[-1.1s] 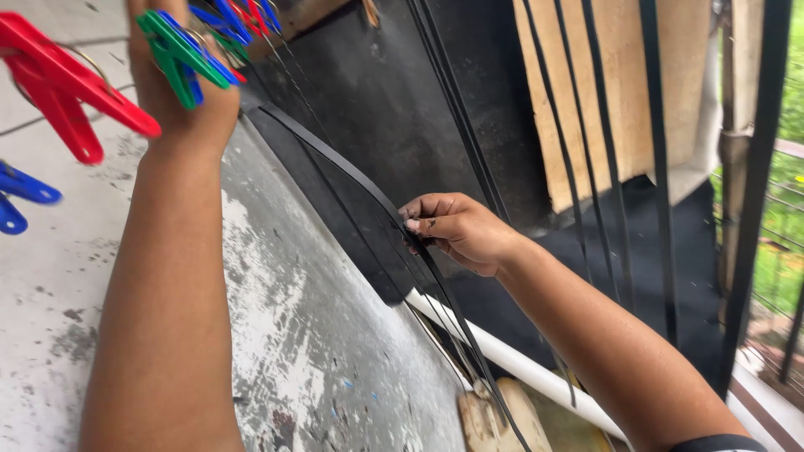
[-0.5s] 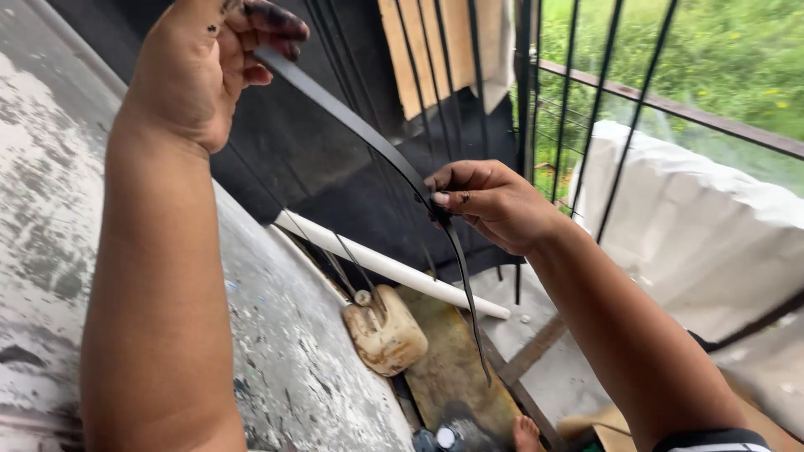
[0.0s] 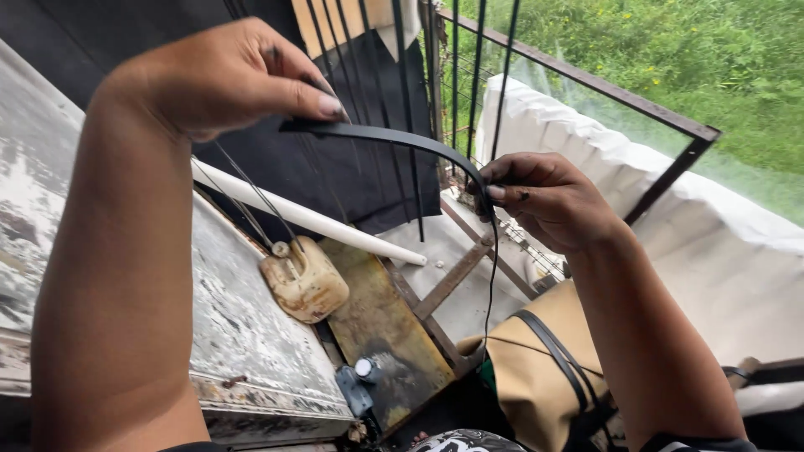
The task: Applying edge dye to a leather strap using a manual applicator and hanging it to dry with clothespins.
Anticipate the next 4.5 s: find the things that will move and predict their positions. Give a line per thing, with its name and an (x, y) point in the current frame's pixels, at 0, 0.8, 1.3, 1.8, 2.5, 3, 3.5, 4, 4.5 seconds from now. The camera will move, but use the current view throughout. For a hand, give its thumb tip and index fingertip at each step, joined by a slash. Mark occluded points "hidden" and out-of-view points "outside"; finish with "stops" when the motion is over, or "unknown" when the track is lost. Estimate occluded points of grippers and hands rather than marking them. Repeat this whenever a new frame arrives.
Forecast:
black leather strap: (477, 180) (705, 311) outside outside outside outside hidden hidden hidden
left hand: (334, 111)/(336, 121) (534, 254)/(541, 263) (762, 403)/(760, 411) outside outside outside outside outside outside
right hand: (497, 196)/(480, 183) (714, 331)/(697, 311) outside outside outside outside unknown

